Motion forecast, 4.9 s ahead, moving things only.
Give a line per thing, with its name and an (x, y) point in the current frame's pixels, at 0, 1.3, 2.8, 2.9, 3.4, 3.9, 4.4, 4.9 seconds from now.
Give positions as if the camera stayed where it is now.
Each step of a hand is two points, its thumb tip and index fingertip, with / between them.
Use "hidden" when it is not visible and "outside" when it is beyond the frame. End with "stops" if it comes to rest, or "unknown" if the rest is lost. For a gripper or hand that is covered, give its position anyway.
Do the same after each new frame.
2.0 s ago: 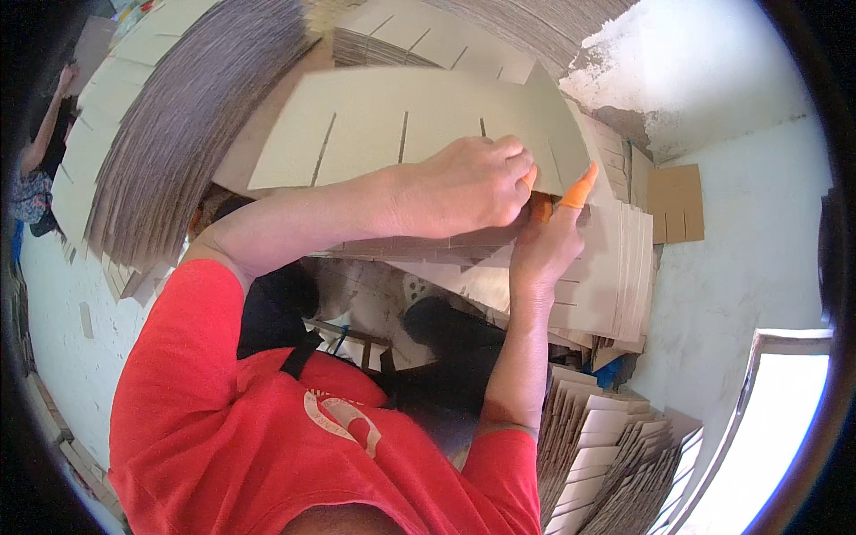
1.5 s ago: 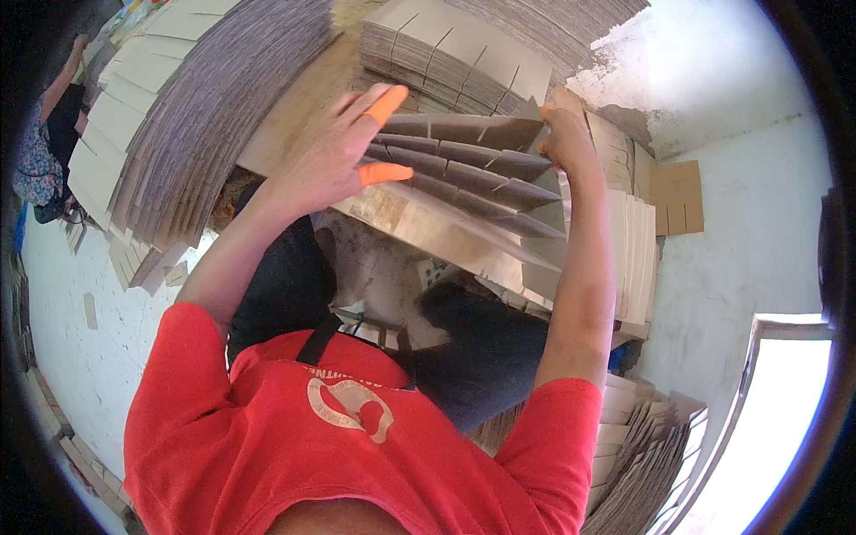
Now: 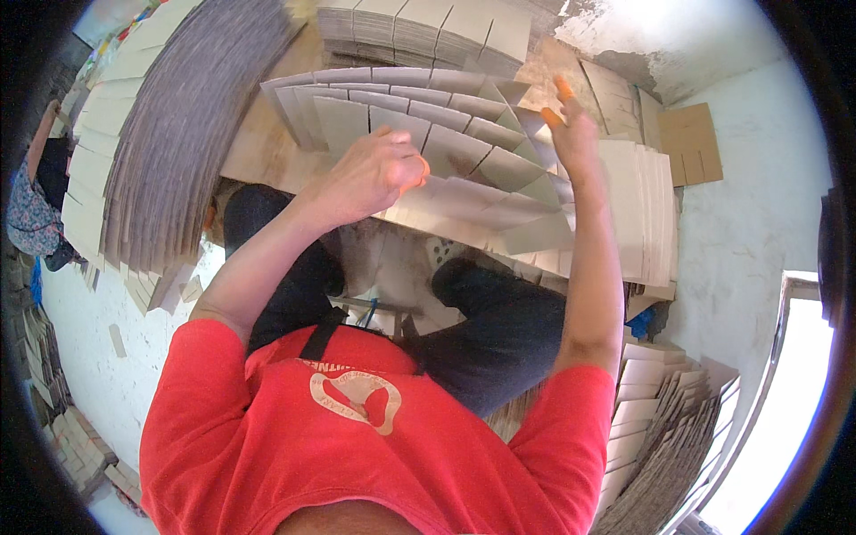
cardboard divider grid: (435, 144) (433, 152) (430, 156) (420, 151) (413, 145) (406, 143) (400, 137) (395, 146)
slotted cardboard sheet: (618, 207) (598, 203) (639, 129) (614, 132) (568, 122) (542, 132) (533, 116) (519, 124)
left hand: (419, 186)/(420, 172) (416, 121)/(415, 97) (427, 148)/(420, 130) (438, 157)/(428, 137) (444, 188)/(445, 169) (448, 187)/(450, 169) (448, 188)/(449, 172) (426, 143)/(414, 141)
right hand: (546, 108)/(558, 78) (621, 244)/(643, 233) (697, 190)/(725, 161) (679, 188)/(706, 149) (647, 172)/(666, 123) (629, 173)/(643, 120) (622, 161)/(641, 106) (600, 166)/(611, 111)

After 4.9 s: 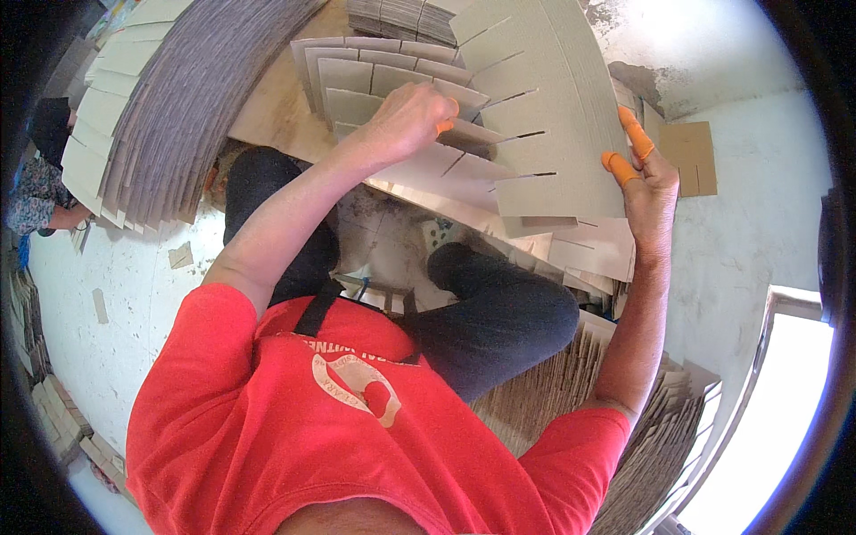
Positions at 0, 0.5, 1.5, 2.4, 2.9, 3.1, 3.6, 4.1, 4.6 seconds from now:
cardboard divider grid: (415, 120) (407, 124) (411, 110) (416, 107) (412, 108) (415, 102) (413, 108) stops
slotted cardboard sheet: (546, 107) (539, 105) (532, 102) (504, 105) (499, 103) (499, 101) (500, 102) (496, 99) (483, 116)
left hand: (444, 121)/(434, 118) (452, 109)/(450, 94) (420, 40)/(419, 39) (417, 33)/(417, 33) (415, 40)/(413, 34) (417, 41)/(415, 35) (414, 45)/(411, 36) (405, 43)/(407, 33) (437, 58)/(432, 49)
right hand: (608, 160)/(623, 112) (599, 168)/(619, 118) (594, 172)/(609, 120) (552, 151)/(550, 105) (546, 154)/(547, 110) (541, 146)/(539, 105) (533, 114)/(549, 89) (518, 100)/(518, 72) (497, 110)/(496, 105)

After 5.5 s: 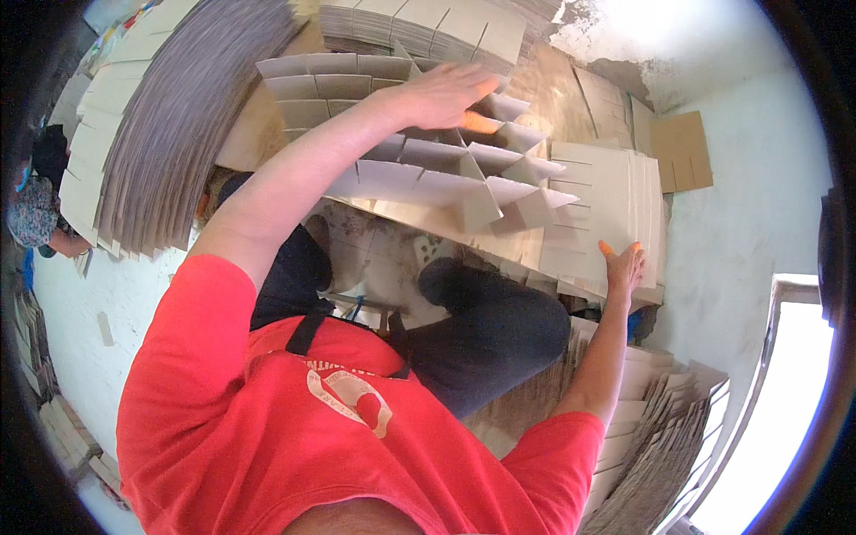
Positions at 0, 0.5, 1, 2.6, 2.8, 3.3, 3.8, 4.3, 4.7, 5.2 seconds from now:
cardboard divider grid: (421, 144) (425, 142) (418, 149) (374, 132) (372, 128) (382, 127) (392, 130) (402, 135) stops
slotted cardboard sheet: (457, 150) (472, 165) (464, 156) hidden hidden hidden hidden hidden hidden hidden
slotted cardboard sheet: (591, 214) (607, 226) (597, 222) (320, 126) (312, 115) (335, 98) (343, 111) (369, 117) (379, 114) (397, 117)
left hand: (491, 129)/(493, 78) (506, 177)/(519, 114) (425, 131)/(433, 92) (377, 170)/(376, 158) (378, 167)/(377, 155) (380, 160)/(378, 154) (380, 161)/(376, 154) (379, 166)/(377, 158) (366, 100)/(364, 84) (333, 64)/(354, 54)
right hand: (602, 248)/(642, 244) (616, 258)/(637, 252) (648, 241)/(652, 244) (524, 124)/(531, 60) (498, 110)/(498, 46) (465, 141)/(459, 72) (451, 160)/(446, 79) (460, 179)/(453, 117) (453, 188)/(456, 125) (457, 200)/(457, 135)

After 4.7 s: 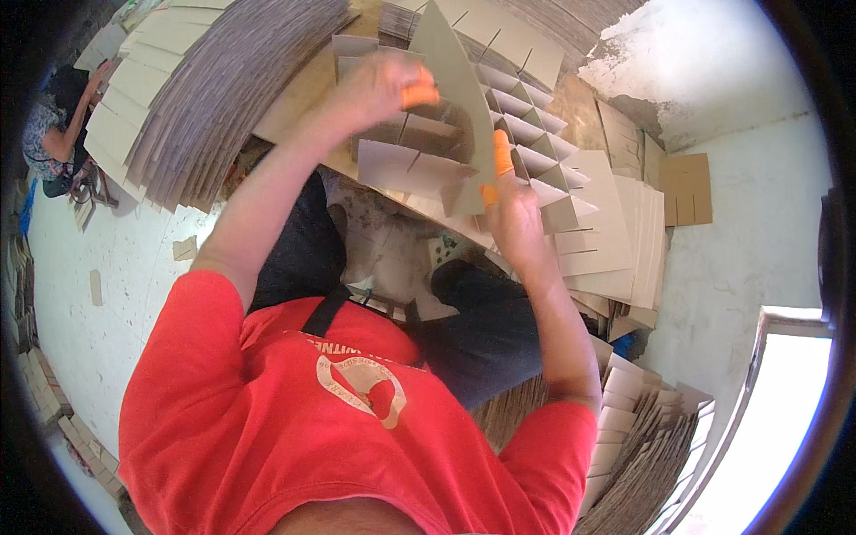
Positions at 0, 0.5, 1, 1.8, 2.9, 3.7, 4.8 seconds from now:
cardboard divider grid: (455, 134) (444, 137) (460, 141) (474, 142) (408, 133) (412, 128) (445, 123)
slotted cardboard sheet: (457, 110) (460, 119) (457, 146) (450, 140) hidden hidden hidden
slotted cardboard sheet: (595, 214) (595, 214) (595, 214) (607, 225) (440, 61) (419, 66) (398, 130)
left hand: (427, 97)/(427, 83) (389, 60)/(409, 54) (410, 79)/(426, 47) (364, 75)/(375, 43) (377, 164)/(381, 126) (391, 161)/(392, 154) (403, 160)/(403, 153)
right hand: (492, 189)/(506, 134) (496, 201)/(505, 143) (586, 190)/(600, 179) (623, 262)/(647, 262) (534, 109)/(559, 59) (510, 102)/(524, 51) (438, 170)/(432, 122)

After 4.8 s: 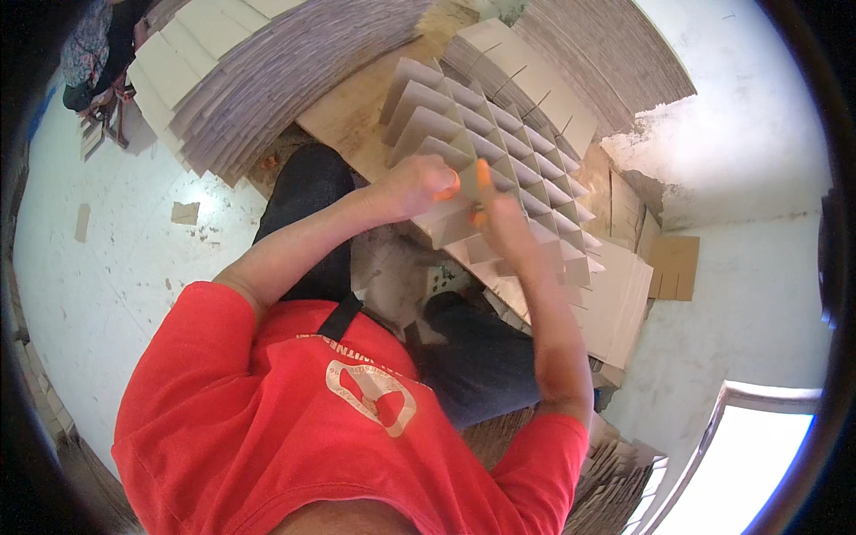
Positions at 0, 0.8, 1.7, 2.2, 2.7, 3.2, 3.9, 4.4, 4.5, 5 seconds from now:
cardboard divider grid: (488, 167) (459, 176) outside outside outside outside outside hidden hidden hidden
slotted cardboard sheet: (613, 297) (613, 297) (613, 297) (613, 297) (613, 297) (612, 295) (713, 275) (654, 216) (623, 206) (642, 213)
left hand: (446, 192)/(447, 186) (448, 159)/(462, 153) outside (321, 7)/outside (373, 78)/(369, 47) (375, 136)/(377, 115) (468, 138)/(481, 114) (531, 114)/(547, 93) (526, 114)/(541, 98) (532, 107)/(530, 103)
right hand: (473, 209)/(480, 165) (501, 225)/(511, 211) (601, 301)/(615, 290) (586, 319)/(609, 318) (589, 321)/(615, 314) (602, 324)/(619, 332) (669, 319)/(664, 322) (590, 229)/(590, 243) (568, 226)/(570, 233) (583, 258)/(587, 261)

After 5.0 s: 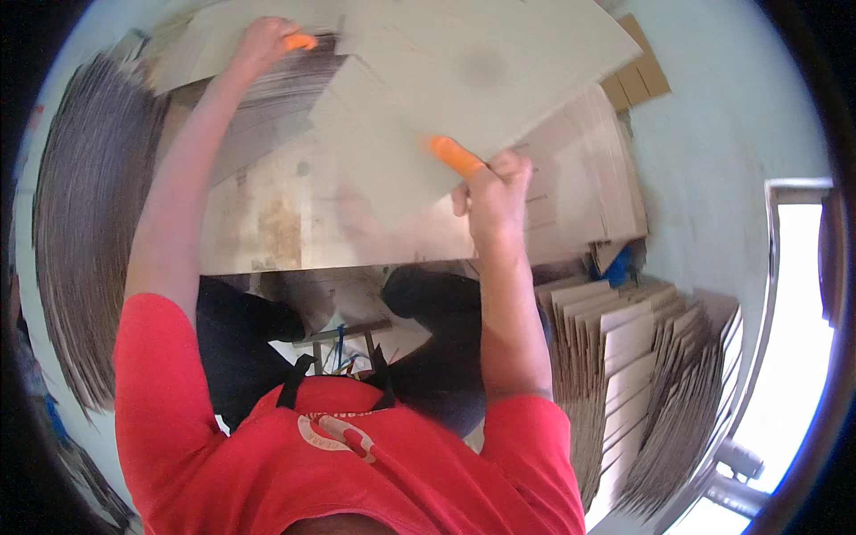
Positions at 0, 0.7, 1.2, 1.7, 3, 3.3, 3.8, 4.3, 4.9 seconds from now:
slotted cardboard sheet: (461, 94) (486, 60) (502, 65) (456, 97) (451, 53) (463, 49) (467, 41) (454, 47) (440, 54)
long slotted cardboard strip: (254, 40) (243, 78) (243, 90) (273, 153) (290, 188) (291, 185) (302, 206) hidden hidden
long slotted cardboard strip: hidden hidden hidden (259, 47) (253, 36) (247, 67) (256, 86) (282, 176) (291, 191)
long slotted cardboard strip: hidden hidden hidden hidden hidden hidden (208, 40) (208, 40) (250, 35)
left hand: (302, 41)/(297, 39) (309, 80)/(313, 67) (302, 95)/(322, 59) (330, 170)/(352, 144) (304, 52)/(310, 34) (313, 68)/(314, 59) (341, 113)/(346, 93) (385, 208)/(378, 180) (303, 52)/(305, 43)
right hand: (477, 175)/(479, 184) (485, 175)/(494, 192) (486, 173)/(463, 165) (448, 153)/(446, 149) (449, 172)/(435, 175) (452, 171)/(442, 187) (437, 154)/(433, 167) (454, 157)/(443, 147) (447, 166)/(439, 163)

